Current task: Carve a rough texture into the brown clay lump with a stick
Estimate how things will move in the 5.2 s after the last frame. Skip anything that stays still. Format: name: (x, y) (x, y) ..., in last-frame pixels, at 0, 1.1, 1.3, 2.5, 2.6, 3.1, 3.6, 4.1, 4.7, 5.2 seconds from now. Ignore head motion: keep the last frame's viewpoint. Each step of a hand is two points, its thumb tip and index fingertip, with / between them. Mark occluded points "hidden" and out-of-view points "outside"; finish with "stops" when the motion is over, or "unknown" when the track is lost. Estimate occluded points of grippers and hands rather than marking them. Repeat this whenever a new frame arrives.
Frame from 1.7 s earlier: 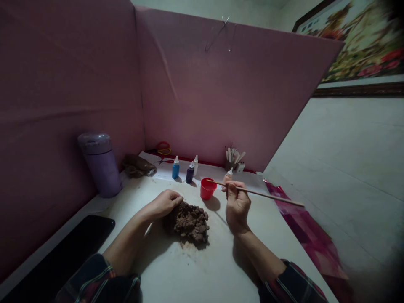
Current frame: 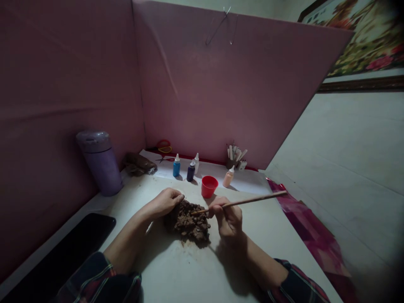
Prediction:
long wooden stick: (239, 202) (234, 198) (229, 201) (240, 229) (237, 230) (222, 251) (227, 218) (239, 225) (228, 230) (238, 229)
left hand: (187, 196)/(176, 204) (187, 196)/(176, 204) (187, 197)/(176, 204) (187, 213)/(186, 211) (184, 215)/(186, 211) (185, 216)/(186, 211) (183, 212)/(186, 211) (182, 209)/(184, 208) (177, 213)/(179, 210) (183, 215)/(183, 211)
right hand: (214, 207)/(209, 214) (212, 202)/(209, 212) (210, 204)/(207, 214) (211, 222)/(204, 223) (210, 222)/(204, 226) (198, 233)/(198, 235) (204, 219)/(199, 223) (209, 221)/(202, 222) (203, 225)/(198, 229) (210, 223)/(202, 224)

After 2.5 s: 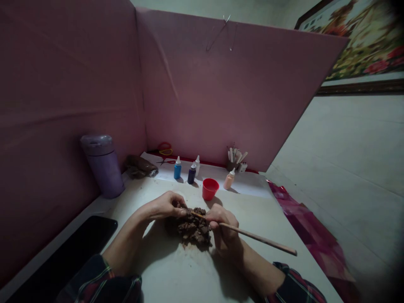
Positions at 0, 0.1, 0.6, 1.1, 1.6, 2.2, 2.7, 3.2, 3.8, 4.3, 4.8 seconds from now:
long wooden stick: (242, 231) (239, 232) (223, 254) (229, 221) (241, 228) (230, 233) (239, 232) (241, 225) (223, 200) (202, 265) (233, 200)
left hand: (189, 215)/(187, 214) (185, 217)/(187, 214) (186, 219)/(187, 213) (184, 215)/(187, 214) (184, 211)/(185, 210) (179, 215)/(180, 212) (185, 218)/(184, 214) (182, 211)/(180, 210) (179, 215)/(180, 215) (179, 215)/(181, 215) (184, 215)/(182, 215)
right hand: (213, 224)/(206, 226) (211, 225)/(205, 228) (200, 235)/(199, 238) (206, 221)/(201, 225) (211, 223)/(204, 224) (205, 228)/(200, 231) (212, 225)/(204, 226) (214, 221)/(206, 222) (201, 205)/(201, 216) (185, 235)/(190, 243) (221, 200)/(215, 208)

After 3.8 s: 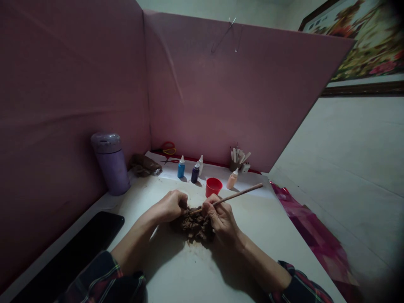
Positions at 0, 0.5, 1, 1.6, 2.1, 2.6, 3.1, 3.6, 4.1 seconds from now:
long wooden stick: (227, 198) (206, 260) (237, 199) (234, 180) (227, 208) (216, 217) (238, 207) (235, 214) (235, 216)
left hand: (183, 212)/(184, 212) (183, 213)/(185, 213) (188, 213)/(186, 213) (188, 195)/(184, 202) (179, 204)/(186, 204) (177, 202)/(184, 201) (178, 205)/(176, 210) (181, 206)/(179, 210) (185, 206)/(182, 212)
right hand: (206, 203)/(205, 214) (190, 231)/(194, 239) (225, 198)/(219, 207) (222, 180)/(220, 185) (206, 210)/(203, 218) (194, 216)/(193, 224) (216, 211)/(213, 221) (212, 216)/(209, 223) (211, 217)/(208, 223)

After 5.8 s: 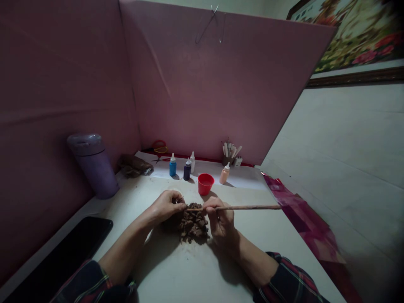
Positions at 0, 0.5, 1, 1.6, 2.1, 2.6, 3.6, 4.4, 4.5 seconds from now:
long wooden stick: (234, 208) (225, 199) (223, 208) (228, 213) (215, 198) (205, 238) (245, 190) (206, 240) (205, 250)
left hand: (187, 206)/(184, 206) (186, 208)/(186, 208) (187, 203)/(185, 210) (182, 212)/(189, 210) (180, 213)/(187, 211) (181, 213)/(187, 210) (178, 207)/(185, 202) (174, 210)/(184, 201) (177, 208)/(184, 202)
right hand: (210, 208)/(204, 213) (204, 202)/(203, 212) (203, 211)/(201, 219) (202, 213)/(198, 220) (194, 204)/(195, 214) (185, 227)/(188, 233) (218, 189)/(214, 193) (180, 224)/(181, 231) (181, 231)/(182, 236)

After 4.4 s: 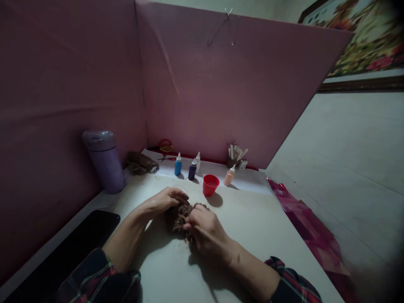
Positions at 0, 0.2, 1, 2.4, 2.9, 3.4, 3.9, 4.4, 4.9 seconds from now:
long wooden stick: (211, 240) (210, 250) (245, 182) (207, 261) (238, 212) (211, 256) (238, 218) (226, 229) (228, 227)
left hand: (179, 208)/(189, 201) (183, 207)/(190, 201) (184, 206)/(178, 208) (184, 208)/(185, 207) stops
right hand: (185, 222)/(187, 229) (187, 230)/(188, 234) (225, 179)/(221, 183) (181, 236)/(186, 241) (210, 210)/(206, 218) (189, 232)/(195, 239) (209, 216)/(206, 224) (202, 222)/(199, 228) (200, 219)/(196, 226)

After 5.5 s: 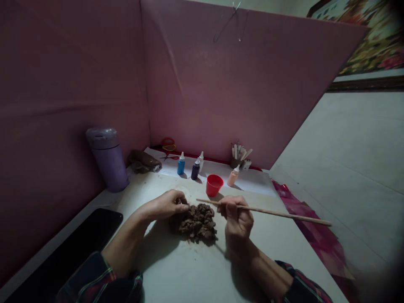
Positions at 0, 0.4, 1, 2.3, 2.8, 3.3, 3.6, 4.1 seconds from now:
long wooden stick: (263, 210) (232, 178) (233, 212) (227, 213) (232, 203) (230, 206) (223, 244) (222, 196)
right hand: (230, 203)/(223, 209) (221, 179)/(220, 184) (207, 211)/(203, 218) (205, 210)/(202, 220) (209, 209)/(208, 219) (208, 211)/(207, 222) (197, 228)/(200, 240) (204, 201)/(204, 214)

